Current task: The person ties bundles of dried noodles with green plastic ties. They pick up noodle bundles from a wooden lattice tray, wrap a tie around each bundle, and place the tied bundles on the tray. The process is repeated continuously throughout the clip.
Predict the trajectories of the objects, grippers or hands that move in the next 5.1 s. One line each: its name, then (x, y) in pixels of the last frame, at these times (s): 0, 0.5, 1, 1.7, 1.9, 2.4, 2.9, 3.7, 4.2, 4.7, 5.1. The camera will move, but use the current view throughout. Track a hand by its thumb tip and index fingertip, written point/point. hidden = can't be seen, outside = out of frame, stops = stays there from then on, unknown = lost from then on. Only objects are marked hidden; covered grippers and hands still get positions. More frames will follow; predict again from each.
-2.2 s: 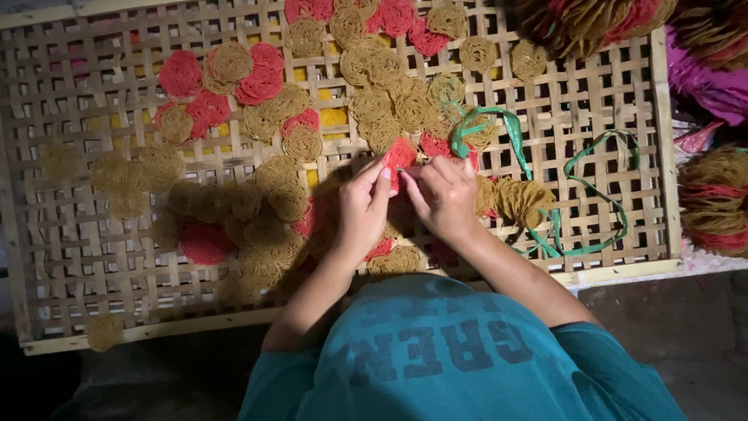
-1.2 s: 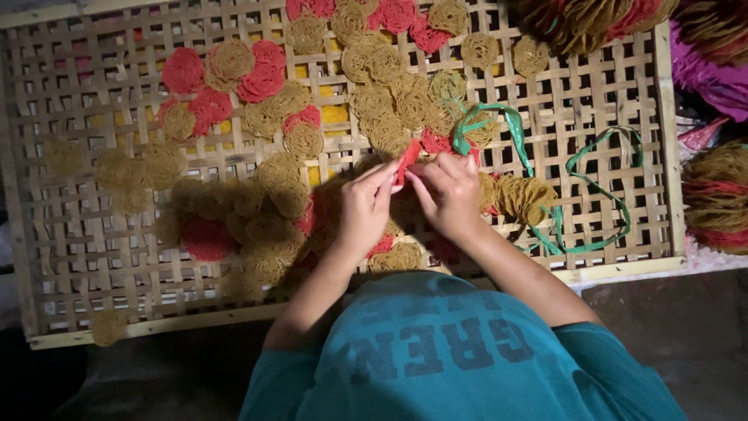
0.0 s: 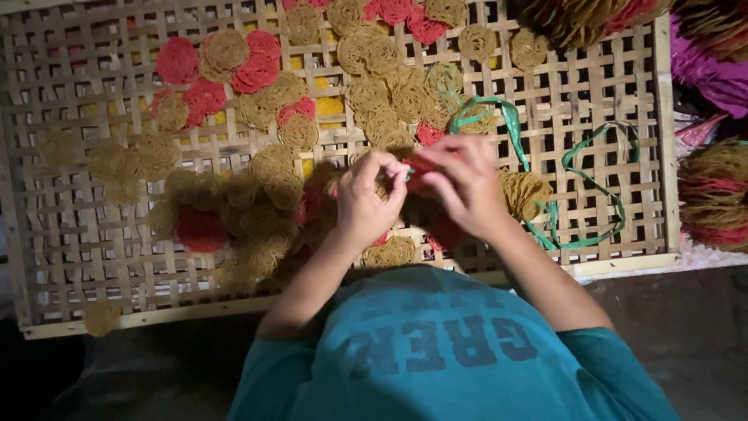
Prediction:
noodle discs strung on green plastic tie: (508, 195) (517, 201) (525, 191) (469, 172) (479, 178) (477, 178) (476, 175) (485, 170) (497, 156) (628, 92) (626, 127)
red noodle disc: (421, 171) (430, 203) (441, 186) hidden hidden hidden hidden hidden hidden hidden hidden
red noodle disc: (427, 26) (427, 26) (438, 27) (389, 12) (373, 128) (378, 168) (390, 168) (426, 202) hidden hidden hidden
left hand: (404, 173)/(395, 168) (359, 39)/(361, 8) (426, 38)/(425, 22) (353, 31)/(360, 25) (344, 127)/(344, 121) (362, 175)/(361, 165) (376, 186)/(376, 167) (401, 192)/(410, 182) (515, 138)/(528, 144) outside outside
right hand: (429, 178)/(424, 162) (443, 180)/(435, 175) (457, 166)/(458, 163) (382, 216)/(376, 208) (402, 183)/(401, 180) (392, 183)/(397, 179) (393, 185)/(396, 178) (422, 195)/(422, 184) (538, 198)/(526, 208) (606, 176)/(597, 182) (613, 186)/(611, 191)

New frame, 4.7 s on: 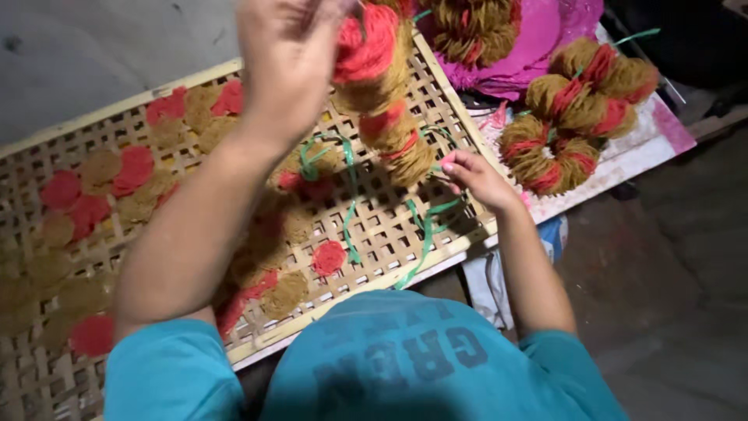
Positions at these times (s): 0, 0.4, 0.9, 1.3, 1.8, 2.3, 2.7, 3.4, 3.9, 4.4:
noodle discs strung on green plastic tie: (383, 105) (401, 126) (415, 183) (430, 174) (439, 158) (442, 162) (452, 167) (445, 167) stops
left hand: outside/(336, 29) outside/(361, 13) (301, 197)/(308, 198) (288, 209)/(295, 208) (304, 209)/(311, 207) (322, 222)/(326, 218) (324, 236)/(325, 239) (323, 240)/(328, 249) (321, 238)/(326, 237) (304, 220)/(282, 187)
right hand: (445, 169)/(443, 175) (460, 176)/(461, 180) (491, 152)/(488, 143) (350, 199)/(337, 176) (366, 195)/(351, 166) (342, 214)/(342, 210) (331, 227)/(328, 221) (333, 230)/(331, 223) (335, 233)/(335, 228) (339, 248)/(336, 245)

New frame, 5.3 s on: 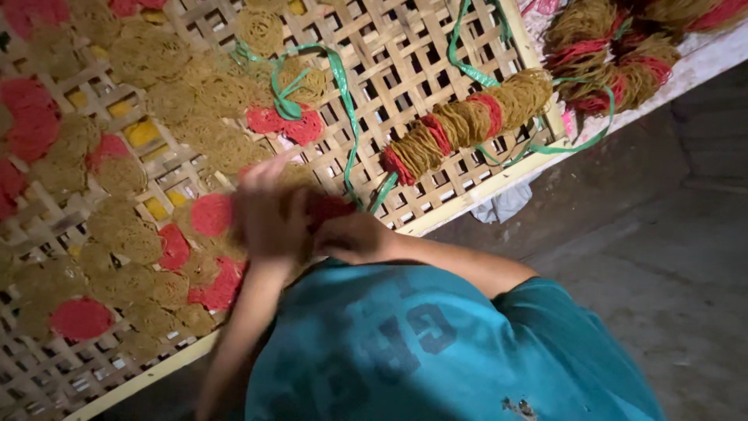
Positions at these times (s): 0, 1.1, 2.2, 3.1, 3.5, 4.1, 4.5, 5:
noodle discs strung on green plastic tie: (465, 124) (451, 127) (453, 124) (455, 122) (443, 126) (439, 135) stops
left hand: (310, 193)/(297, 159) (386, 182)/(393, 159) (384, 184)/(393, 166) (387, 181)/(388, 167) (341, 176)/(345, 158) (279, 188)/(279, 171) (290, 201)/(293, 177) (295, 202)/(294, 179)
right hand: (327, 254)/(321, 248) (420, 222)/(423, 220) (428, 208)/(428, 207) (426, 211)/(426, 213) (411, 214)/(411, 212) (328, 204)/(329, 200) (312, 201)/(310, 195) (311, 204)/(310, 199)

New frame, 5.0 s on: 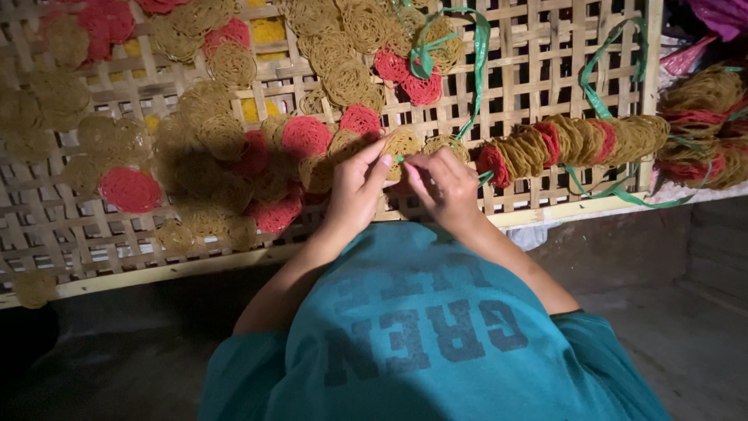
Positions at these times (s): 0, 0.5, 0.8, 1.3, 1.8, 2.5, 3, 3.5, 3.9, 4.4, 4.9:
noodle discs strung on green plastic tie: (569, 141) (570, 141) (565, 139) (569, 140) (575, 145) (573, 145) (571, 146) (571, 144) (573, 144) (580, 145) (581, 152)
tan noodle disc: (401, 152) (408, 155) (412, 172) (448, 169) hidden hidden hidden hidden hidden hidden hidden
tan noodle disc: (353, 89) (353, 89) (353, 89) (353, 89) (355, 96) (387, 147) (398, 145) (402, 145) (425, 158) hidden hidden
tan noodle disc: hidden hidden hidden hidden hidden (325, 55) (325, 55) (325, 55) (325, 55) (325, 55) (375, 104)
left hand: (389, 157)/(392, 135) (393, 168)/(399, 149) (400, 171)/(403, 167) (419, 182)/(425, 177) (367, 118)/(365, 93) (362, 124)/(392, 111) (387, 135)/(402, 113) (391, 149)/(410, 119) (408, 154)/(412, 145) (448, 152)/(455, 142) (343, 95)/(349, 86)
right hand: (407, 164)/(412, 160) (413, 166)/(416, 160) (421, 182)/(420, 165) (449, 200)/(457, 158) (438, 171)/(438, 171) (415, 160)/(417, 155) (412, 158)/(409, 141) (420, 150)/(422, 129) (442, 164)/(443, 153) (469, 159)/(469, 151) (436, 158)/(437, 152)

